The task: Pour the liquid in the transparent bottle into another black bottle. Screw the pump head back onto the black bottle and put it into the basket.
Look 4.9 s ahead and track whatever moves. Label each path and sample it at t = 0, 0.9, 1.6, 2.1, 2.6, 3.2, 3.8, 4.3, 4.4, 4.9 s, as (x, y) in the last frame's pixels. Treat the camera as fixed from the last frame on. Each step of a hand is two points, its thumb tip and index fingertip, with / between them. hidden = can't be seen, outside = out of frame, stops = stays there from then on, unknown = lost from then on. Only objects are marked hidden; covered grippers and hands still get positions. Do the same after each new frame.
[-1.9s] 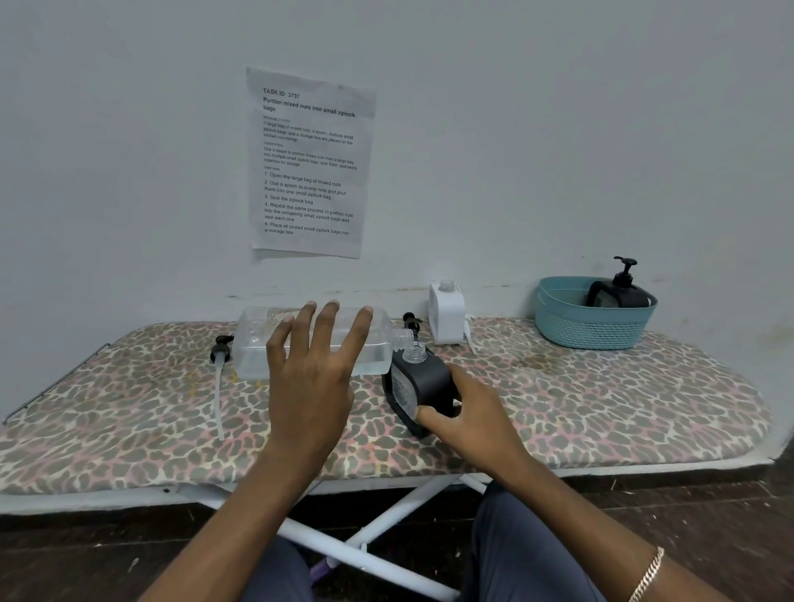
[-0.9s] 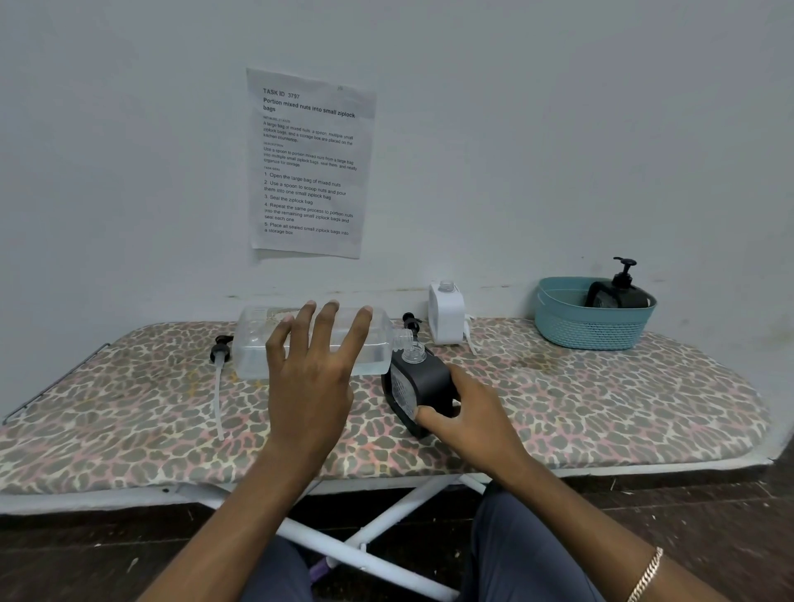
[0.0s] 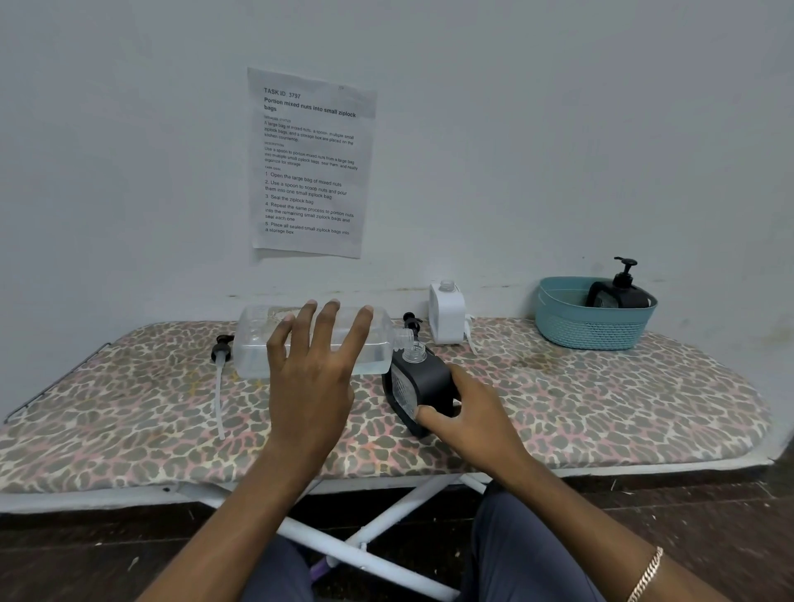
transparent plastic bottle: (319, 341) (319, 341) (316, 347) (295, 352) stops
black square dispenser bottle: (417, 389) (417, 388) (416, 387) (416, 387) (415, 387) (410, 387) (394, 387) (387, 386) stops
left hand: (312, 375)/(351, 311) (311, 376)/(350, 312) (326, 374)/(332, 306) (321, 347)/(276, 318) (318, 349)/(265, 314) (358, 325)/(291, 287) (426, 403)/(381, 369) (390, 406)/(373, 378) (387, 404)/(372, 375) (379, 403)/(374, 372)
right hand: (419, 408)/(423, 376) (419, 408)/(425, 383) (420, 407)/(424, 380) (418, 406)/(425, 377) (411, 408)/(422, 377) (395, 412)/(421, 395) (403, 431)/(407, 399) (409, 433)/(401, 398) (411, 433)/(400, 401) (445, 385)/(430, 369)

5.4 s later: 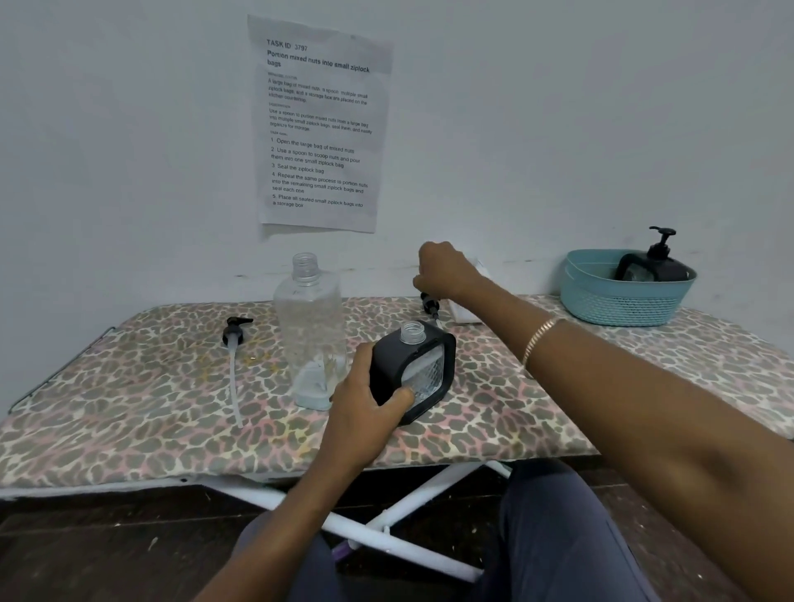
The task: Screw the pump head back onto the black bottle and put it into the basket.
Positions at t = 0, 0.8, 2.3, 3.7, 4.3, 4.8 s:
black pump head: (429, 303) (405, 273) (413, 292) (415, 315) stops
right hand: (429, 278)/(433, 273) (402, 278)/(416, 277) (424, 311)/(418, 283) (408, 344)/(414, 318) (399, 338)/(413, 319) (399, 335)/(420, 323)

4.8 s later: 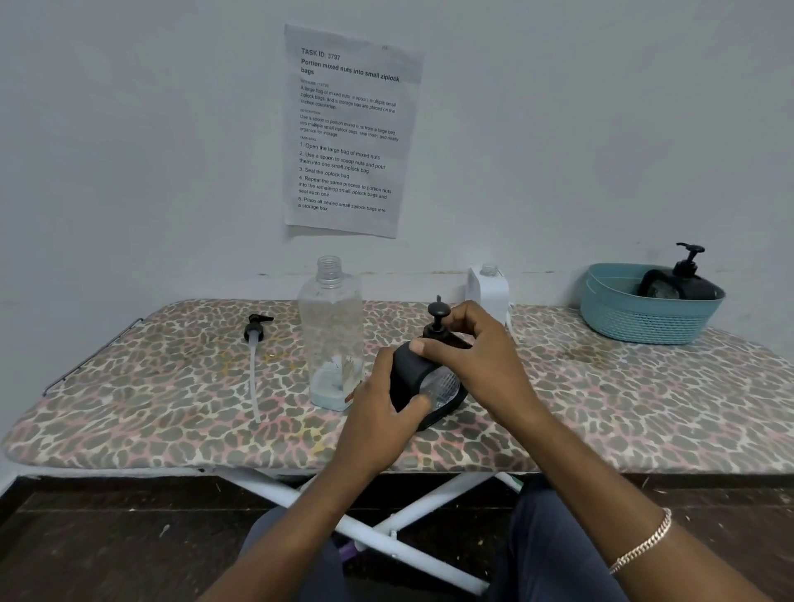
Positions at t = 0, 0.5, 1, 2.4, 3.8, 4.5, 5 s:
black square dispenser bottle: (431, 380) (430, 382) (430, 381) (429, 383) (617, 287) (662, 243) (654, 262)
black pump head: (438, 320) (435, 321) (434, 320) (434, 320) (633, 219) (682, 191) (663, 222)
left hand: (427, 393)/(417, 362) (427, 393)/(416, 362) (426, 393)/(417, 364) (435, 396)/(417, 369) (582, 284)/(578, 250) (626, 242)/(603, 238) (630, 250)/(633, 257)
right hand: (417, 340)/(438, 330) (422, 339)/(432, 319) (425, 339)/(428, 325) (430, 342)/(423, 322) (642, 274)/(650, 256) (675, 233)/(700, 237) (651, 257)/(691, 254)

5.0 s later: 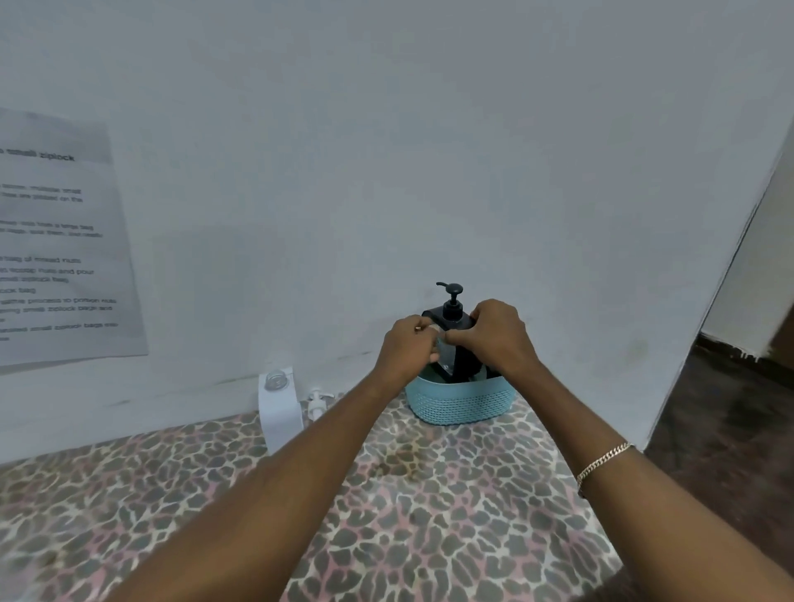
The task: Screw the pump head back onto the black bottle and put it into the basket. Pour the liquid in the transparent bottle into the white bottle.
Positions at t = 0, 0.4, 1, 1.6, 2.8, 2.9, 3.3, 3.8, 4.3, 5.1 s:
black square dispenser bottle: (452, 344) (446, 363) (453, 360) (458, 359) (453, 367) stops
black pump head: (453, 300) (446, 327) (455, 331) stops
white square dispenser bottle: (280, 408) (280, 408) (280, 408) (280, 408) (280, 408) (283, 411) (288, 404) (265, 460) (241, 521) (232, 531)
left hand: (431, 330)/(436, 335) (453, 353)/(433, 358) (451, 363)/(434, 363) (453, 360)/(440, 372) (240, 439)/(229, 409) (226, 445)/(211, 415) (187, 469)/(173, 428) (152, 537)/(133, 487) outside/(74, 601) outside
right hand: (449, 339)/(480, 336) (446, 366)/(464, 366) (462, 367)/(464, 367) (463, 374)/(472, 363) (276, 421)/(312, 388) (258, 426)/(295, 396) (252, 431)/(292, 409) (227, 499)/(271, 450) (197, 590)/(241, 525) outside/(230, 521)

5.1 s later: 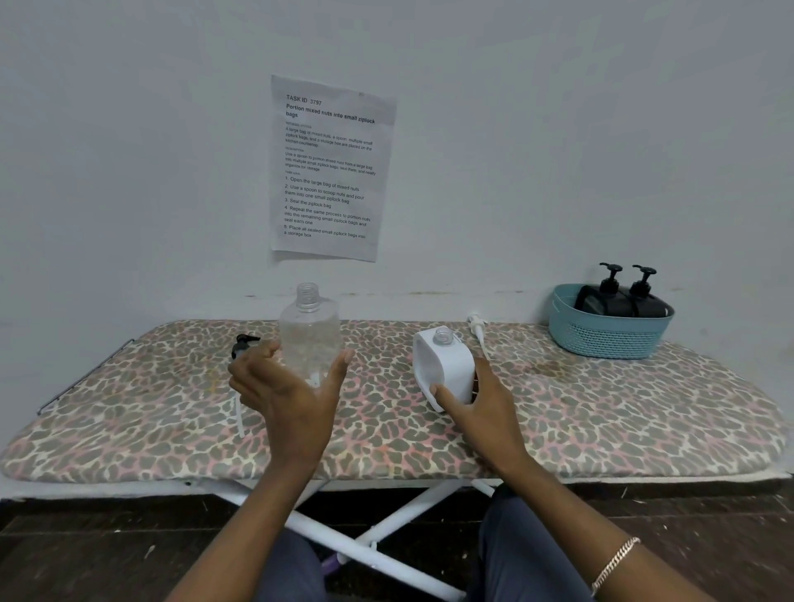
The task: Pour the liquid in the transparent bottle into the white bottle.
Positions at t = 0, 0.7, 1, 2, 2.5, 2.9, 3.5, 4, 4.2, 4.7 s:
transparent plastic bottle: (310, 351) (313, 349) (326, 346) (332, 352) (330, 350) (327, 346) (327, 342) stops
white square dispenser bottle: (443, 367) (443, 368) (434, 374) (423, 380) stops
left hand: (350, 357)/(281, 347) (337, 358)/(289, 331) (342, 361)/(307, 329) (335, 381)/(352, 324) (330, 379)/(350, 323) (324, 377)/(349, 321) (319, 376)/(351, 319) stops
right hand: (436, 384)/(457, 348) (436, 384)/(458, 347) (427, 391)/(449, 360) (414, 401)/(437, 373) (410, 402)/(432, 369) stops

